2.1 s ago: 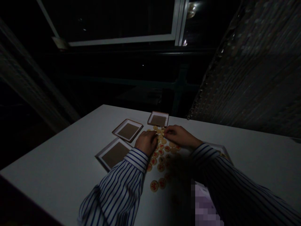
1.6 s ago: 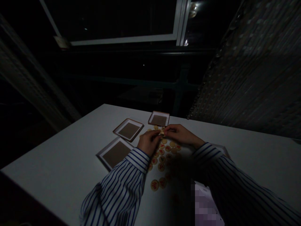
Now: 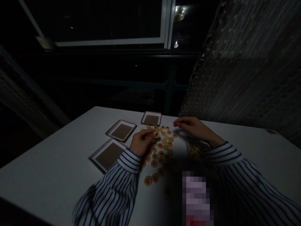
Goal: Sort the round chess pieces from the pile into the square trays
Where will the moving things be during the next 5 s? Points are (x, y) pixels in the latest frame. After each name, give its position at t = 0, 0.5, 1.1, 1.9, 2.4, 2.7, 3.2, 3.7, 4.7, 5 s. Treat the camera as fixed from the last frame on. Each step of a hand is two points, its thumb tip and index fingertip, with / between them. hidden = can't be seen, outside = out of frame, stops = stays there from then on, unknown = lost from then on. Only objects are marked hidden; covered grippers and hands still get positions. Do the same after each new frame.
round wooden chess piece with dark character: (157, 135) (162, 136) (177, 134) (183, 139) (184, 141) (183, 140) (189, 138) (194, 138) (191, 144) (192, 144)
left hand: (157, 135)/(155, 132) (162, 137)/(160, 134) (176, 135)/(174, 131) (184, 140)/(180, 137) (185, 143)/(181, 140) (183, 142)/(180, 139) (187, 146)/(184, 143) (188, 158)/(189, 151) (190, 159)/(192, 155) (190, 159)/(191, 154)
right hand: (177, 124)/(174, 125) (183, 130)/(178, 129) (183, 136)/(176, 132) (187, 140)/(180, 137) (186, 141)/(181, 140) (185, 145)/(179, 138) (191, 141)/(185, 135) (194, 140)/(191, 137) (194, 145)/(191, 145) (195, 146)/(191, 146)

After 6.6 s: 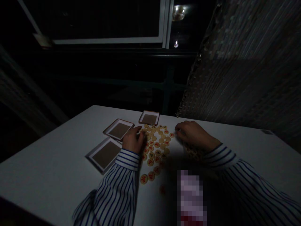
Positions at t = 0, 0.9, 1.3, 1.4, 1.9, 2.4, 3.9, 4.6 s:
left hand: (143, 132)/(142, 128) (149, 137)/(150, 133) (150, 138)/(151, 134) (150, 138)/(150, 134) (152, 137)/(151, 132) (152, 136)/(151, 131) (152, 137)/(151, 133) (148, 137)/(150, 135)
right hand: (178, 132)/(176, 131) (160, 133)/(162, 133) (160, 133)/(161, 133) (159, 132)/(160, 132) (155, 131)/(155, 132) (154, 131)/(154, 132) (157, 130)/(156, 127) (157, 135)/(158, 133)

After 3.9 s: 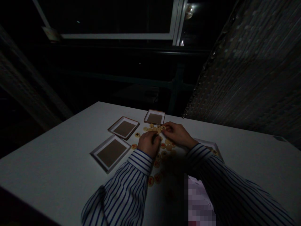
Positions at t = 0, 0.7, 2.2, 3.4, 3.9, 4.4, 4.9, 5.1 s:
round wooden chess piece: (163, 128) (164, 134) (163, 134) hidden hidden hidden hidden hidden
round wooden chess piece: hidden hidden hidden (162, 134) (162, 135) (160, 134) (169, 131) hidden
left hand: (159, 137)/(158, 133) (154, 137)/(156, 135) (157, 139)/(159, 136) (159, 137)/(161, 133) (160, 135)/(161, 133) (160, 133)/(158, 133) (149, 136)/(150, 134) (150, 138)/(150, 136)
right hand: (164, 131)/(162, 127) (163, 135)/(164, 133) (171, 139)/(169, 134) (164, 135)/(160, 137) (164, 133)/(162, 136) (161, 138)/(157, 132) (168, 134)/(168, 131) (169, 135)/(169, 133)

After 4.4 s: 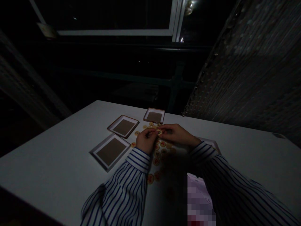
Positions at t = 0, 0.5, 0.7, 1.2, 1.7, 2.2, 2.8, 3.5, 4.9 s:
round wooden chess piece: (160, 132) (168, 130) hidden hidden hidden hidden hidden hidden hidden
round wooden chess piece: hidden hidden hidden hidden hidden (146, 132) (152, 125) (151, 125) hidden
left hand: (159, 132)/(157, 131) (149, 134)/(149, 133) (149, 136)/(150, 135) (155, 136)/(153, 135) (155, 137)/(152, 135) (153, 131)/(149, 129) (151, 124)/(152, 126) (145, 121)/(147, 124) (136, 122)/(137, 124)
right hand: (161, 136)/(156, 130) (168, 132)/(168, 129) (169, 133)/(169, 132) (168, 136)/(168, 133) (167, 134)/(167, 130) (168, 127)/(167, 125) (157, 129)/(154, 121) (156, 130)/(154, 124) (159, 134)/(156, 134)

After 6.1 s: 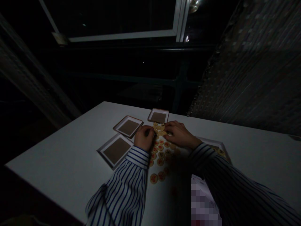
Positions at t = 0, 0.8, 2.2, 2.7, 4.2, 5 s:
left hand: (153, 130)/(154, 129) (162, 135)/(160, 127) (159, 130)/(158, 127) (158, 130)/(158, 130) (155, 130)/(156, 130) (156, 132)/(156, 131)
right hand: (165, 136)/(164, 132) (162, 130)/(159, 132) (163, 130)/(160, 126) (161, 135)/(158, 130) (173, 141)/(169, 138) (172, 141)/(170, 138)

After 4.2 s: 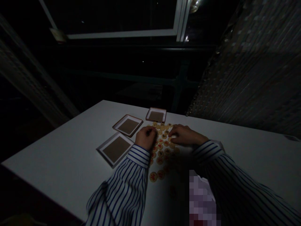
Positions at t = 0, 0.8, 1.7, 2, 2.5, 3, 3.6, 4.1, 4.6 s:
round wooden chess piece with dark character: hidden hidden (167, 132) (166, 133) (165, 133) (169, 135) (173, 139) (187, 137) (187, 143)
left hand: (155, 130)/(155, 130) (156, 131)/(156, 130) (167, 137)/(166, 129) (168, 137)/(166, 130) (166, 137)/(165, 130) (170, 139)/(168, 132) (176, 142)/(173, 135) (189, 141)/(186, 134) (188, 145)/(186, 140)
right hand: (172, 140)/(169, 137) (172, 140)/(169, 137) (169, 132)/(166, 135) (168, 131)/(167, 135) (172, 126)/(169, 129) (189, 128)/(185, 131) (197, 134)/(193, 135) (199, 134)/(194, 136) (196, 139)/(192, 138)

